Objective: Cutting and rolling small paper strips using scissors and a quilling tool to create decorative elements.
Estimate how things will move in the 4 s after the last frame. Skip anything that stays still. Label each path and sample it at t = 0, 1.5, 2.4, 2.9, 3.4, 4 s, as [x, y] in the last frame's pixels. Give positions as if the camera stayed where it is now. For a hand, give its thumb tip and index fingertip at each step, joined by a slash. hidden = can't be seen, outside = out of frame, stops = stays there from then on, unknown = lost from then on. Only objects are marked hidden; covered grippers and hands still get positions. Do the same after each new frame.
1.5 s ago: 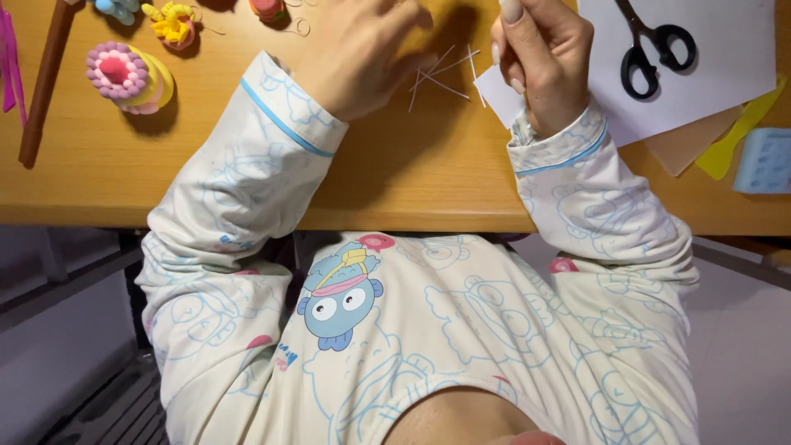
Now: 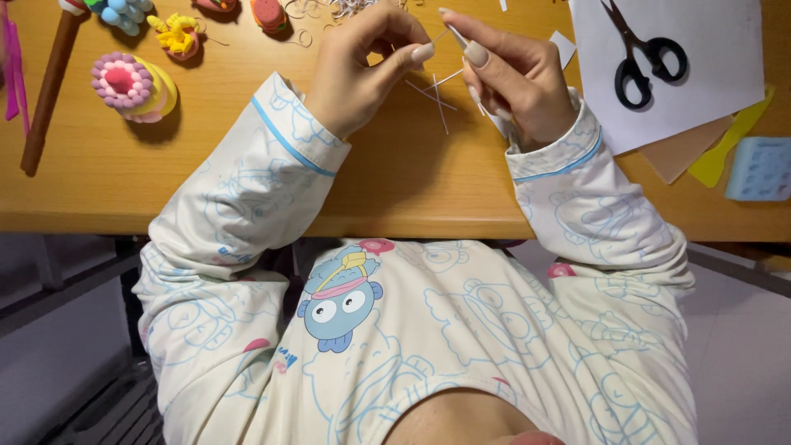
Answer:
thin metal quilling tool: [460, 38] [450, 51] [448, 53] [499, 2] hidden hidden
thin white paper strip: [447, 78] [447, 78] [447, 78] [447, 78] [447, 78] [456, 58]
left hand: [430, 43]/[421, 44] [429, 37]/[417, 43] [430, 46]/[422, 47] outside/[392, 5] [424, 52]/outside [430, 38]/[412, 42]
right hand: [472, 50]/[451, 12] [463, 63]/[443, 15] [457, 65]/[433, 29] [498, 11]/outside [507, 3]/[504, 53] [507, 3]/[503, 52]

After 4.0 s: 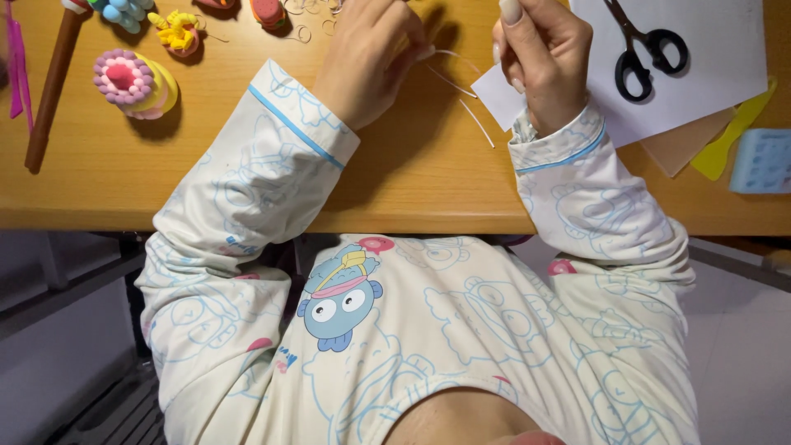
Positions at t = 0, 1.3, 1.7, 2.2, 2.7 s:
thin metal quilling tool: hidden [468, 22] [449, 41] [449, 39] [465, 21]
thin white paper strip: [452, 54] [435, 20] [431, 29] [426, 26] [432, 37]
right hand: [504, 1]/[500, 50] [479, 34]/[458, 1] [457, 50]/[437, 20] [464, 52]/[442, 9] [475, 38]/outside

